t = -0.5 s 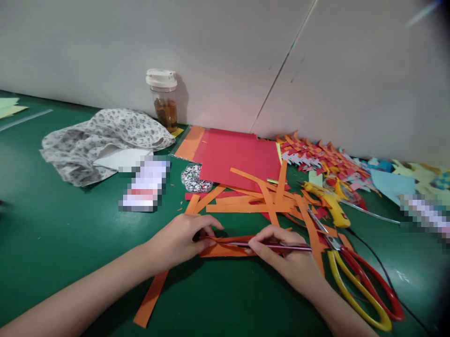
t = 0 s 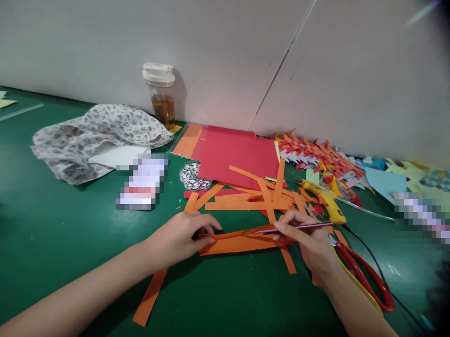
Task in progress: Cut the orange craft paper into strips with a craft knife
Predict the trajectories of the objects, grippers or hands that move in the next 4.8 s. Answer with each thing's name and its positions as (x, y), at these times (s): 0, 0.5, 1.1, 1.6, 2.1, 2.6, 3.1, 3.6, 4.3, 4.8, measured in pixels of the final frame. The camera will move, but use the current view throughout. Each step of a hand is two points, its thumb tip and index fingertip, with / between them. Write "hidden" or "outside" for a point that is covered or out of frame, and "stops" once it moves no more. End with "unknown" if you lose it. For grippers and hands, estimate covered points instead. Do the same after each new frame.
pink metal craft knife: (290, 227) (316, 223) (330, 215) (295, 227) (262, 230) (294, 221) (317, 216) (324, 212) (276, 227) (289, 221)
left hand: (213, 238)/(219, 232) (205, 235)/(214, 232) (207, 238)/(216, 238) (208, 230)/(212, 234) stops
right hand: (275, 222)/(281, 231) (299, 214)/(303, 223) (306, 203)/(310, 209) (286, 219)/(286, 226) (258, 223)/(260, 235) (288, 212)/(291, 221) (306, 209)/(311, 218) (312, 203)/(317, 209) (274, 221)/(273, 229) (283, 215)/(287, 226)

